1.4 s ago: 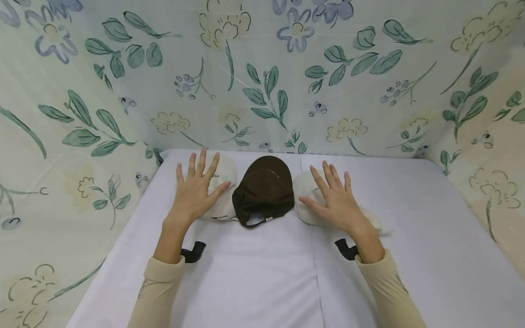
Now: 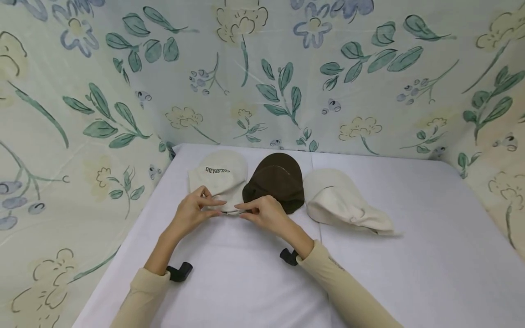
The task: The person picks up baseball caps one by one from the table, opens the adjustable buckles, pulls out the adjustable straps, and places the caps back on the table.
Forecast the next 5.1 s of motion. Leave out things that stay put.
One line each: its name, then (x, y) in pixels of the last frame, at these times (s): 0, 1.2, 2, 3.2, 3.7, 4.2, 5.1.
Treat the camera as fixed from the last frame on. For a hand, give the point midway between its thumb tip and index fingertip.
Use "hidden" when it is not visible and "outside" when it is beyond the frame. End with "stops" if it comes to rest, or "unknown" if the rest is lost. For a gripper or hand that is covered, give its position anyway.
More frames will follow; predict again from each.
white Colorado baseball cap: (220, 182) (219, 181) (220, 181) (235, 190) (238, 192) (241, 195) (244, 195)
left hand: (226, 210) (228, 210) (227, 205) (240, 186) (244, 179) (246, 178) (256, 193)
right hand: (242, 213) (240, 210) (242, 206) (264, 186) (270, 186) (278, 180) (283, 175)

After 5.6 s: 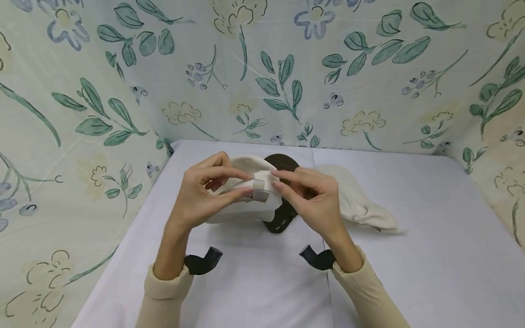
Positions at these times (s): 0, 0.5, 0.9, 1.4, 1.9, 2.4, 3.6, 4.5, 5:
white Colorado baseball cap: (244, 192) (244, 191) (245, 192) (247, 192) (246, 192) (246, 192) (249, 190) (254, 203) (257, 204)
left hand: (252, 188) (252, 188) (254, 190) (260, 193) (256, 190) (255, 190) (257, 187) (255, 176) (260, 177)
right hand: (278, 182) (269, 192) (268, 192) (271, 194) (268, 192) (272, 192) (271, 190) (276, 185) (283, 184)

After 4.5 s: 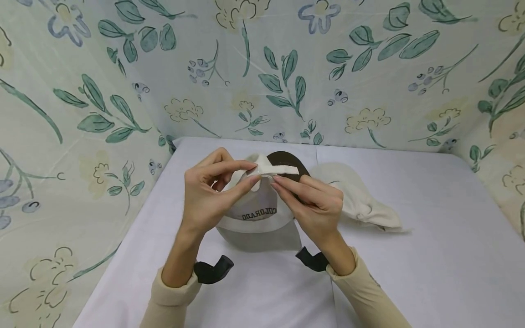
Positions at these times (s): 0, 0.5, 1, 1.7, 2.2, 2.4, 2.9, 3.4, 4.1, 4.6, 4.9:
left hand: (258, 174) (263, 175) (268, 178) (264, 173) (264, 173) (269, 177) (271, 179) (260, 182) (268, 181) stops

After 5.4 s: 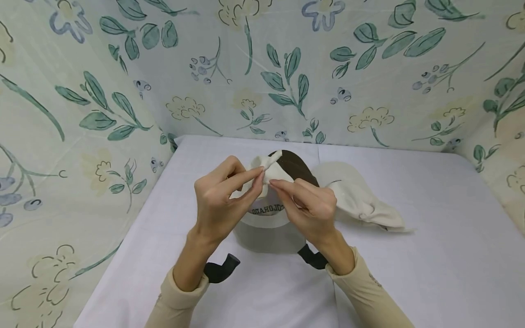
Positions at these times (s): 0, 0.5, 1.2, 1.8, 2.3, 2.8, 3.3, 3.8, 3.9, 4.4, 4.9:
left hand: (265, 173) (244, 166) (251, 167) (262, 172) (266, 176) (268, 178) (273, 178) (276, 183) (276, 182) (267, 173) (264, 172)
right hand: (276, 187) (276, 188) (278, 189) (281, 189) (289, 183) (294, 180) (297, 177) (305, 172) (306, 171) (300, 174) (292, 175)

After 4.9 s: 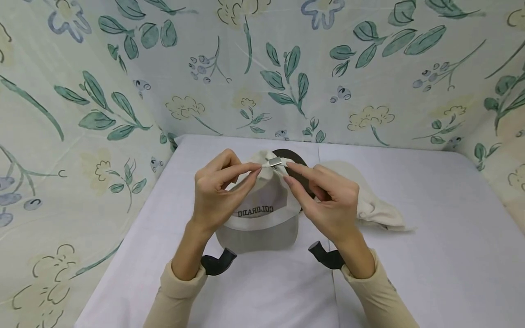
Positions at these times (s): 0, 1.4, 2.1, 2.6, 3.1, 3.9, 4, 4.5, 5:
left hand: (263, 171) (276, 190) (273, 192) (262, 188) (259, 187) (253, 183) (247, 179) (220, 172) (222, 184)
right hand: (292, 174) (290, 189) (289, 189) (294, 187) (293, 186) (291, 187) (293, 185) (302, 181) (303, 181)

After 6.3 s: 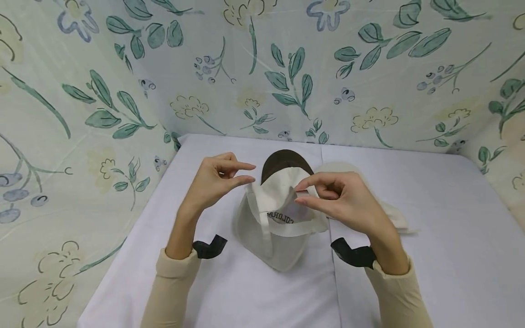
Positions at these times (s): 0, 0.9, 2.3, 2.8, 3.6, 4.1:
white Colorado baseball cap: (277, 217) (280, 221) (272, 249) (272, 250) (268, 264) (271, 263)
left hand: (257, 176) (275, 178) (291, 205) (293, 212) (287, 224) (287, 236)
right hand: (302, 199) (297, 237) (299, 262) (300, 261) (303, 263) (313, 237)

